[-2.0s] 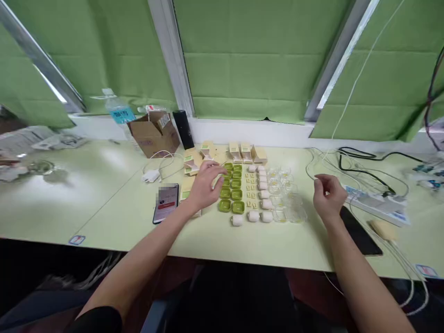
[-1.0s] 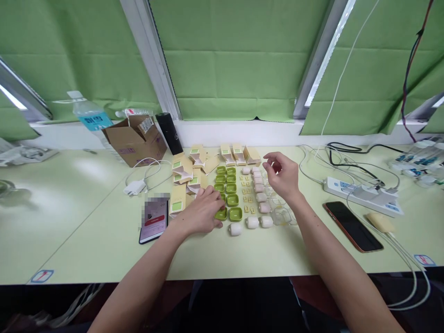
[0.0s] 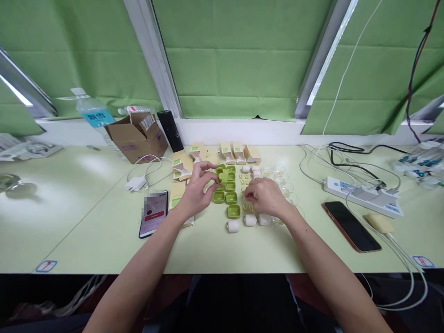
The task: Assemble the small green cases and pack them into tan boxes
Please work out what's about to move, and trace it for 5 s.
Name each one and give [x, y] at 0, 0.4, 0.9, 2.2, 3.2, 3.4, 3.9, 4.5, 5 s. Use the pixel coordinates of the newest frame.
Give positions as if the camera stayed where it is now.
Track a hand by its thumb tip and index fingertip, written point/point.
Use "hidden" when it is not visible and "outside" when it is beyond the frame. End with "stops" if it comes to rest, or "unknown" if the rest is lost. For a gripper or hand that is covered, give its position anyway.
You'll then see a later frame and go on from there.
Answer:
green square case lid: [216, 175] [221, 165] [225, 172] [233, 176] [240, 184] stops
small yellow loop: hidden hidden hidden [244, 176] hidden hidden hidden hidden [235, 181]
left hand: [216, 182]/[217, 185] [226, 168]/[224, 167] [230, 178]/[221, 164] [231, 180]/[232, 167] [240, 188]/[244, 178] [241, 190]/[245, 178] [240, 187]/[243, 176] [244, 191]/[236, 175] [240, 181]/[235, 184]
right hand: [255, 197]/[249, 202] [250, 206]/[247, 211] [250, 207]/[247, 211] [250, 174]/[251, 173] [247, 183]/[241, 185] [246, 183]/[240, 186] [247, 184]/[238, 182] [244, 188]/[242, 174] [241, 188]/[240, 177]

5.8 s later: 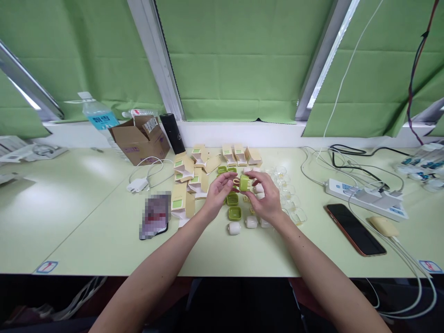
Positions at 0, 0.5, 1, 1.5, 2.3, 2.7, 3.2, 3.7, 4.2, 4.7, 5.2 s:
green square case lid: [244, 183] [240, 184] [240, 186] [240, 186] [236, 180] [229, 175] [229, 176] [231, 175] [237, 180] [239, 181] [240, 181]
white cylindrical insert: [234, 228] [234, 228] [234, 228] [234, 228] [234, 228] [234, 228] [232, 229] [245, 174] [245, 182] stops
left hand: [234, 182]/[238, 177] [235, 184]/[243, 184] [235, 186]/[242, 184] [235, 188]/[242, 184] [231, 182]/[237, 178] [225, 175]/[231, 175] [225, 176]/[231, 176] [232, 179]/[231, 170] [239, 182]/[238, 172] [240, 184]/[240, 174] [241, 185]/[240, 175]
right hand: [245, 189]/[245, 175] [244, 190]/[242, 182] [244, 192]/[236, 185] [247, 192]/[236, 188] [252, 187]/[251, 178] [258, 206]/[256, 204] [238, 230]/[235, 228] [243, 177]/[246, 171] [244, 182]/[242, 181] stops

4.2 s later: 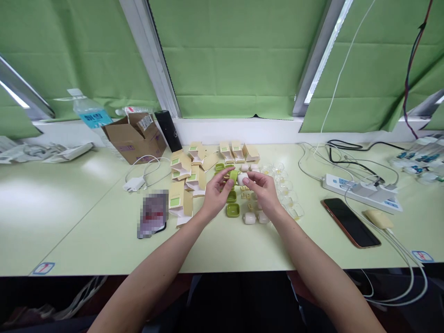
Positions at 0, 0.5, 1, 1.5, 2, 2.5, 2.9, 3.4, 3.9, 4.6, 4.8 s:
left hand: [236, 179]/[235, 169] [237, 181]/[237, 171] [238, 182]/[238, 172] [241, 186]/[236, 169] [239, 185]/[235, 166] [235, 181]/[235, 168] [241, 187]/[243, 177] [241, 184]/[242, 174] [237, 182]/[240, 173] [239, 185]/[241, 181] [239, 187]/[241, 179]
right hand: [241, 179]/[240, 178] [243, 178]/[243, 179] [243, 178]/[243, 180] [239, 178]/[238, 181] [238, 178]/[237, 181] [240, 187]/[237, 173] stops

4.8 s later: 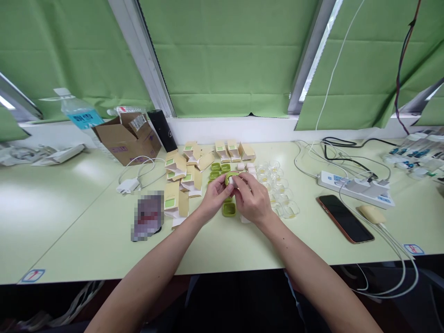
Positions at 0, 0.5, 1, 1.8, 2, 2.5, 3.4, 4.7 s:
green square case lid: [230, 179] [231, 176] [240, 244] [237, 226] [232, 182] [225, 170] [219, 164] [236, 177]
small yellow loop: hidden hidden [230, 251] [231, 187] [232, 173] [224, 169] [212, 162] [228, 172]
white cylindrical insert: [231, 180] [237, 176] hidden hidden hidden [231, 169] [226, 168] [241, 183]
clear plastic case cover: hidden hidden [274, 214] [274, 214] [274, 214] [274, 212] [246, 170] [242, 184]
left hand: [234, 186]/[236, 178] [229, 181]/[230, 170] [224, 170]/[224, 171] [240, 232]/[244, 220] [238, 184]/[234, 176] [227, 168]/[224, 171] [220, 170]/[216, 162] [234, 183]/[234, 170]
right hand: [236, 187]/[230, 177] [241, 181]/[243, 167] [226, 185]/[220, 175] [289, 173]/[289, 165] [302, 175]/[302, 169] [280, 216]/[275, 216] [246, 173]/[251, 161] [243, 182]/[238, 172]

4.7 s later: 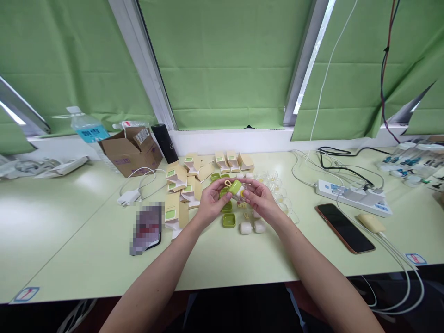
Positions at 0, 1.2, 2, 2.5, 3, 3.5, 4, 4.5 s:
green square case lid: [235, 188] [231, 186] [212, 218] stops
small yellow loop: [228, 183] [230, 182] [213, 216] [213, 216] [213, 216] hidden hidden hidden
clear plastic case cover: [241, 195] [231, 194] [212, 227] stops
small tan box with green label: [246, 162] [246, 162] [245, 161] [244, 161] [235, 151] [230, 175] [235, 177] [235, 180]
left hand: [234, 194]/[233, 181] [230, 194]/[227, 184] [210, 226]/[208, 221] [207, 225]/[208, 219] [216, 184]/[207, 173] [229, 183]/[219, 175] [229, 192]/[232, 176] [235, 192]/[233, 176]
right hand: [242, 192]/[238, 182] [238, 193]/[239, 179] [251, 169]/[247, 163] [244, 165]/[242, 162] [247, 171]/[245, 157] [241, 194]/[233, 179] [241, 194]/[236, 179] [239, 192]/[236, 180]

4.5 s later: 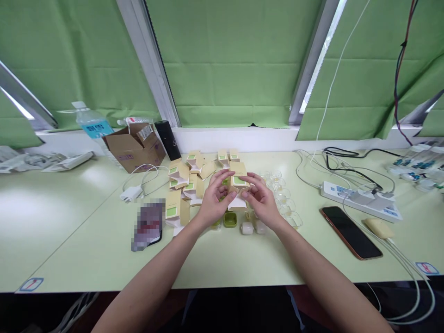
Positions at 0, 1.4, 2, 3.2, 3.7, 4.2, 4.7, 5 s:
green square case lid: [216, 223] [216, 223] [216, 223] [216, 223] [216, 223] [210, 220] [236, 191] [244, 176]
white cylindrical insert: hidden hidden hidden hidden hidden hidden [231, 194] [238, 180]
clear plastic case cover: [216, 228] [216, 228] [216, 228] [216, 228] [216, 228] [223, 211] [231, 193] [236, 180]
small tan box with green label: [238, 179] [235, 178] [236, 179] [236, 177] [225, 182] [205, 169] [221, 181] [230, 195]
right hand: [242, 192]/[239, 179] [241, 197]/[235, 181] [237, 200]/[235, 182] [239, 198]/[234, 183] [233, 210]/[218, 204] [211, 229]/[214, 217] [237, 202]/[235, 183] [246, 185]/[247, 166]

